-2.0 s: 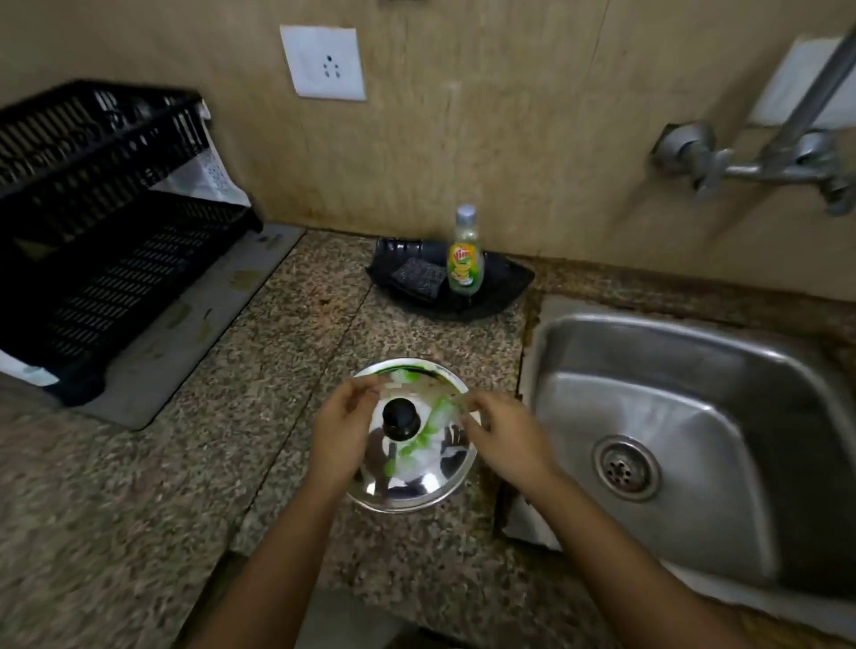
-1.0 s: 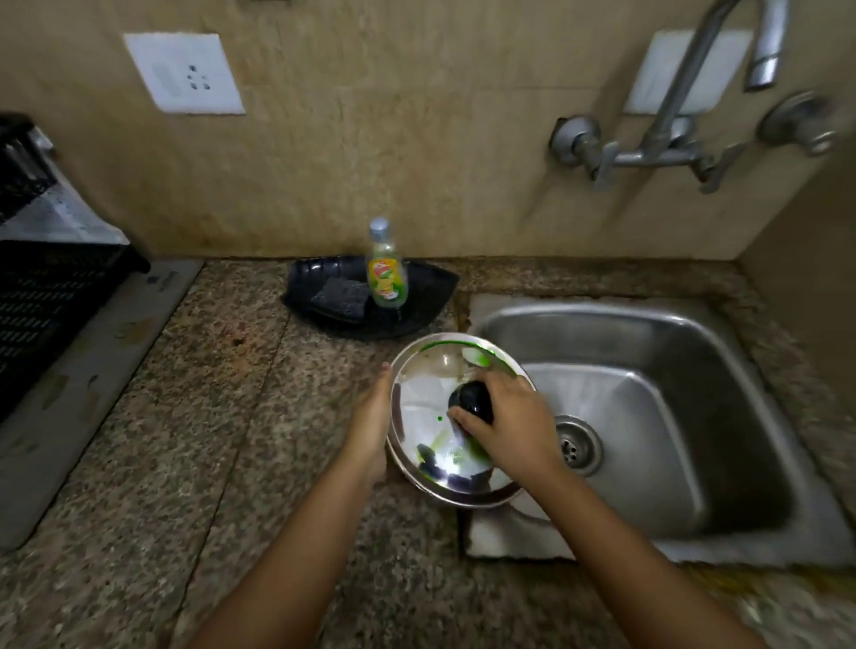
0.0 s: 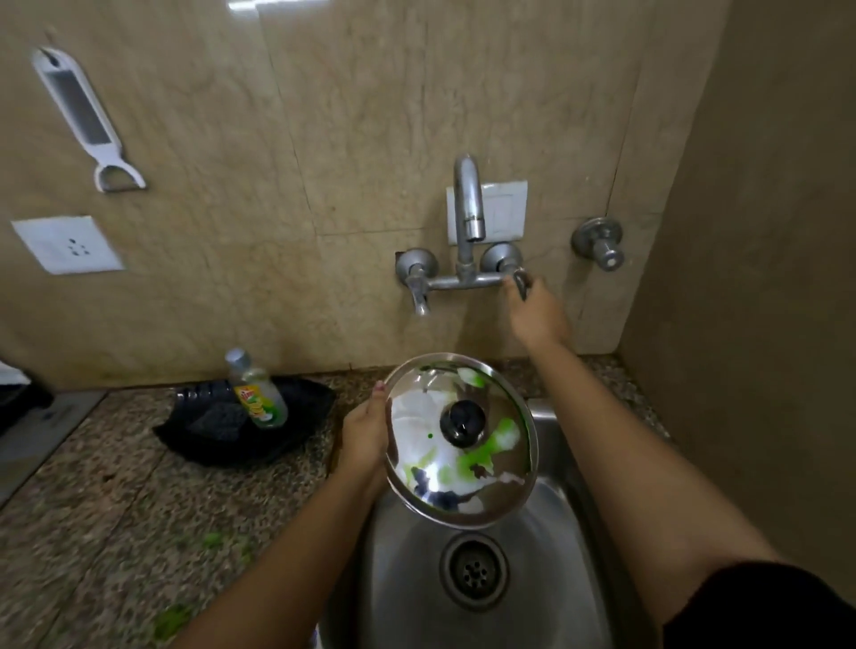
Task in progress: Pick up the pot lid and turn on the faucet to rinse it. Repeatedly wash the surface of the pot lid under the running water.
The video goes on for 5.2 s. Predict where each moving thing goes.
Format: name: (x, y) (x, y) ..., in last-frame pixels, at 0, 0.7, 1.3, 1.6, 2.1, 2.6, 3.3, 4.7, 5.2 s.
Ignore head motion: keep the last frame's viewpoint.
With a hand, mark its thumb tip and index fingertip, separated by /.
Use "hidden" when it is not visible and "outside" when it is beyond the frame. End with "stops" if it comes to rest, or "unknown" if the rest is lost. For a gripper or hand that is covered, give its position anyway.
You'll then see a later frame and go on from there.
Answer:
steel pot lid with black knob: (459, 439) (470, 436) (472, 439) (476, 428) (456, 409) (450, 401) (481, 406) (475, 427) (459, 399)
left hand: (384, 383)/(407, 401) (395, 382)/(418, 395) (401, 381)/(425, 396) (398, 379)/(423, 398) (380, 382)/(397, 401) (376, 379)/(395, 395) (404, 377)/(432, 394) (406, 365)/(426, 380) (381, 364)/(404, 374)
right hand: (506, 273)/(519, 290) (520, 253)/(511, 283) (459, 382)/(480, 360) (435, 475)/(416, 439) (471, 413)/(481, 368) (490, 434)/(475, 391) (432, 437)/(421, 410) (465, 339)/(455, 327) (513, 335)/(510, 339)

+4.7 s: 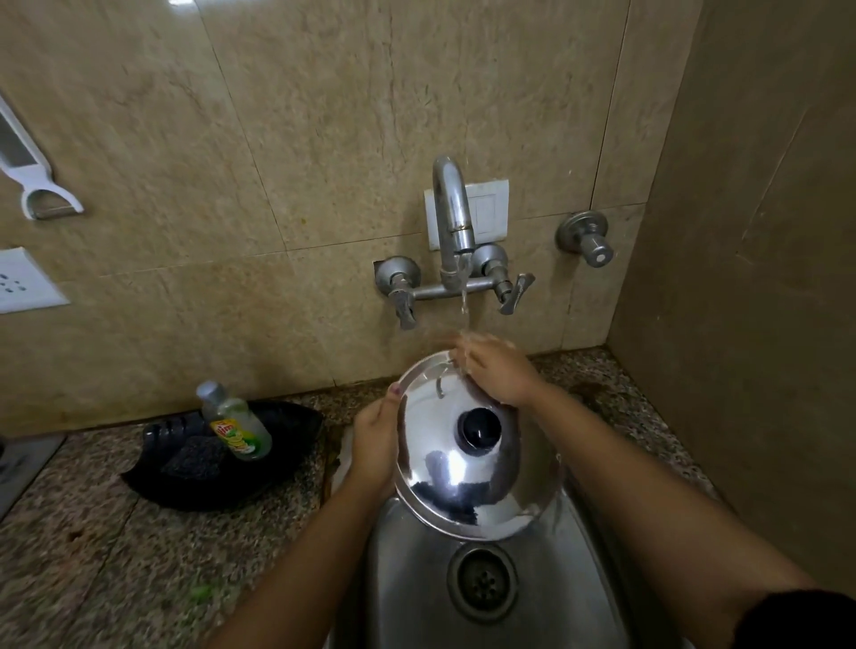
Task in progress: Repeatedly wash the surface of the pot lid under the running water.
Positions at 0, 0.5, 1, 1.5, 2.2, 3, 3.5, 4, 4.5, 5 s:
steel pot lid with black knob: (476, 444) (456, 417) (469, 436) (442, 434) (480, 440) (463, 455) (439, 468) (466, 445) (471, 439) (467, 433)
left hand: (397, 387)/(420, 400) (370, 388)/(396, 396) (387, 388)/(410, 407) (363, 415)/(390, 428) (398, 402)/(428, 422) (371, 398)/(402, 426) (341, 437)/(383, 441) (383, 421)/(416, 430) (387, 410)/(419, 423) (385, 404)/(416, 422)
right hand: (457, 352)/(444, 338) (506, 343)/(503, 346) (476, 347)/(466, 341) (429, 497)/(407, 455) (461, 396)/(451, 367) (488, 494)/(454, 474) (473, 430)/(466, 404) (405, 479)/(396, 426) (417, 462)/(404, 415) (433, 472)/(416, 424)

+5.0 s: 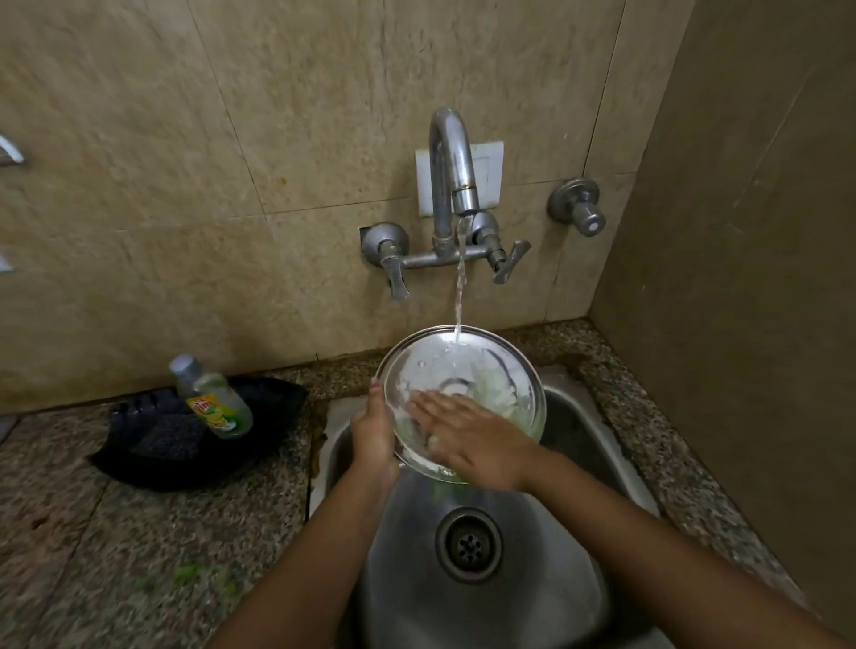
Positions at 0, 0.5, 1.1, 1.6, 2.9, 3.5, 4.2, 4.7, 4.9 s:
steel pot lid with black knob: (460, 404) (452, 408) (451, 409) (474, 426) (469, 421) (483, 428) (469, 421) (486, 428) (488, 423)
left hand: (376, 377)/(408, 395) (374, 381)/(403, 402) (391, 380)/(406, 398) (439, 403)/(440, 386) (422, 395)/(425, 390) (446, 379)/(450, 368) (424, 383)/(430, 378) (452, 383)/(456, 377) (450, 380)/(454, 371)
right hand: (429, 443)/(410, 396) (441, 457)/(417, 410) (478, 446)/(462, 395) (416, 364)/(404, 362) (466, 328)/(457, 331) (426, 350)/(416, 343) (476, 325)/(467, 322) (458, 335)/(450, 331) (445, 338)/(436, 332)

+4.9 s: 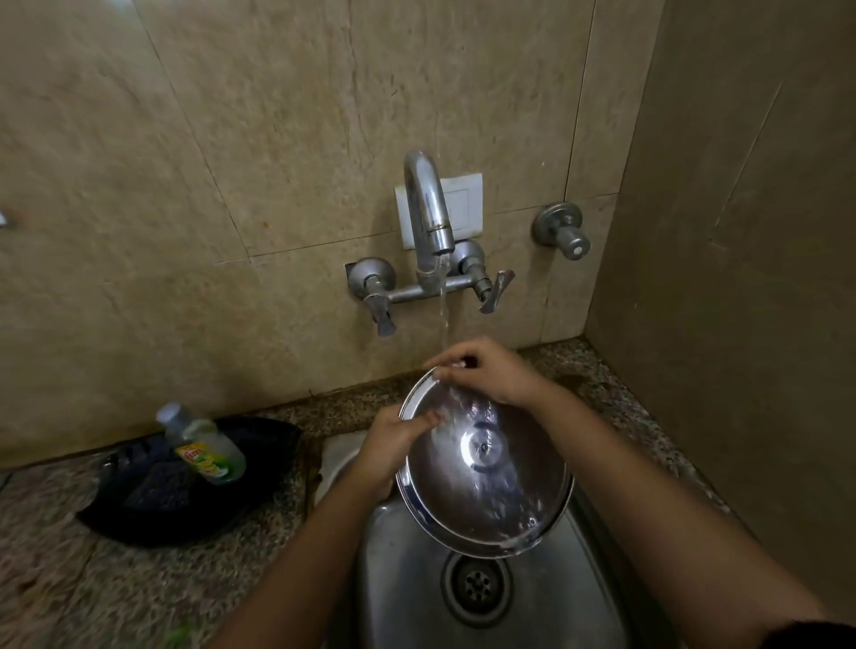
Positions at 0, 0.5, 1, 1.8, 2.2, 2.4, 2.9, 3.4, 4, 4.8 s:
steel pot lid with black knob: (483, 459) (479, 462) (479, 466) (460, 448) (467, 429) (447, 443) (428, 437) (439, 437) (456, 460) (481, 473)
left hand: (441, 415)/(446, 406) (444, 423)/(453, 411) (438, 409)/(450, 408) (383, 407)/(414, 409) (382, 406)/(425, 409) (369, 416)/(402, 421) (352, 409)/(381, 417) (351, 420)/(385, 421) (377, 441)/(407, 448) (413, 403)/(429, 423)
right hand: (434, 373)/(425, 367) (445, 368)/(433, 366) (427, 378)/(419, 376) (503, 362)/(501, 371) (405, 461)/(394, 411) (473, 445)/(480, 388) (456, 475)/(456, 416) (398, 427)/(401, 369) (480, 505)/(453, 500) (428, 387)/(432, 376)

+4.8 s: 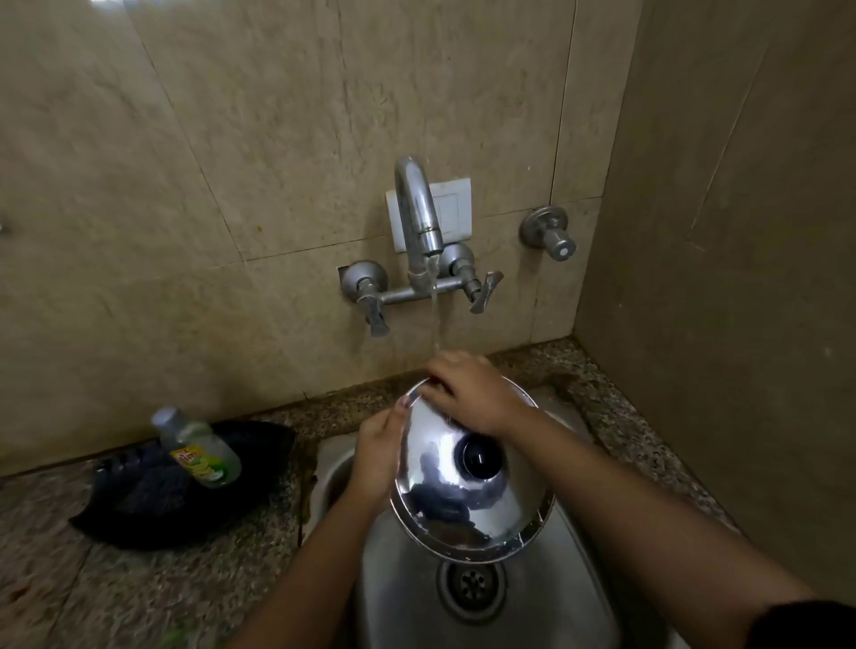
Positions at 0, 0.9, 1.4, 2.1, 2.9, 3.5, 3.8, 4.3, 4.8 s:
steel pot lid with black knob: (472, 467) (441, 432) (451, 447) (401, 409) (429, 399) (474, 459) (465, 458) (471, 460) (463, 397)
left hand: (406, 401)/(421, 419) (385, 394)/(396, 408) (399, 397)/(410, 414) (323, 415)/(363, 422) (351, 404)/(384, 405) (417, 432)/(433, 446) (389, 427)/(425, 436) (405, 418)/(432, 425) (374, 427)/(373, 383)
right hand: (420, 385)/(424, 375) (441, 341)/(450, 360) (435, 355)/(444, 367) (476, 406)/(464, 385) (493, 410)/(495, 378) (519, 472)/(506, 443) (493, 422)/(495, 406) (514, 419)/(510, 407) (511, 382)/(514, 374)

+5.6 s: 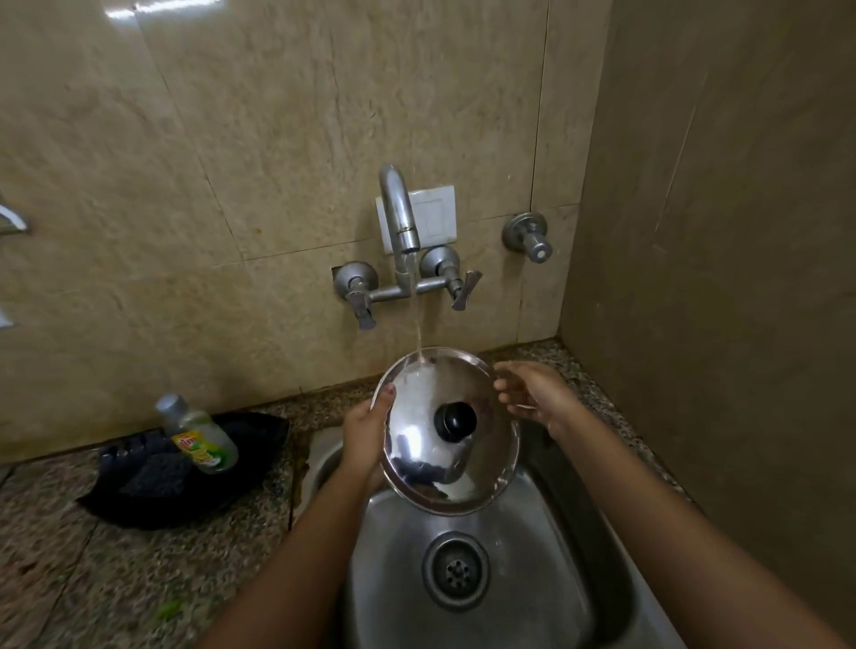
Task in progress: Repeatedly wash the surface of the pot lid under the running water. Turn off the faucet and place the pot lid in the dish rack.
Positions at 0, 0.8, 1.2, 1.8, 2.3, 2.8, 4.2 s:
steel pot lid with black knob: (447, 430) (409, 411) (411, 410) (444, 416) (377, 393) (13, 393) outside
left hand: (396, 386)/(406, 400) (349, 368)/(362, 379) (338, 376)/(355, 379) (375, 449)/(382, 444) (276, 449)/(286, 434) outside outside
right hand: (509, 366)/(494, 371) (453, 296)/(461, 291) (468, 342)/(449, 360) (482, 392)/(471, 389) (430, 372)/(421, 371) (82, 385)/(85, 374) outside

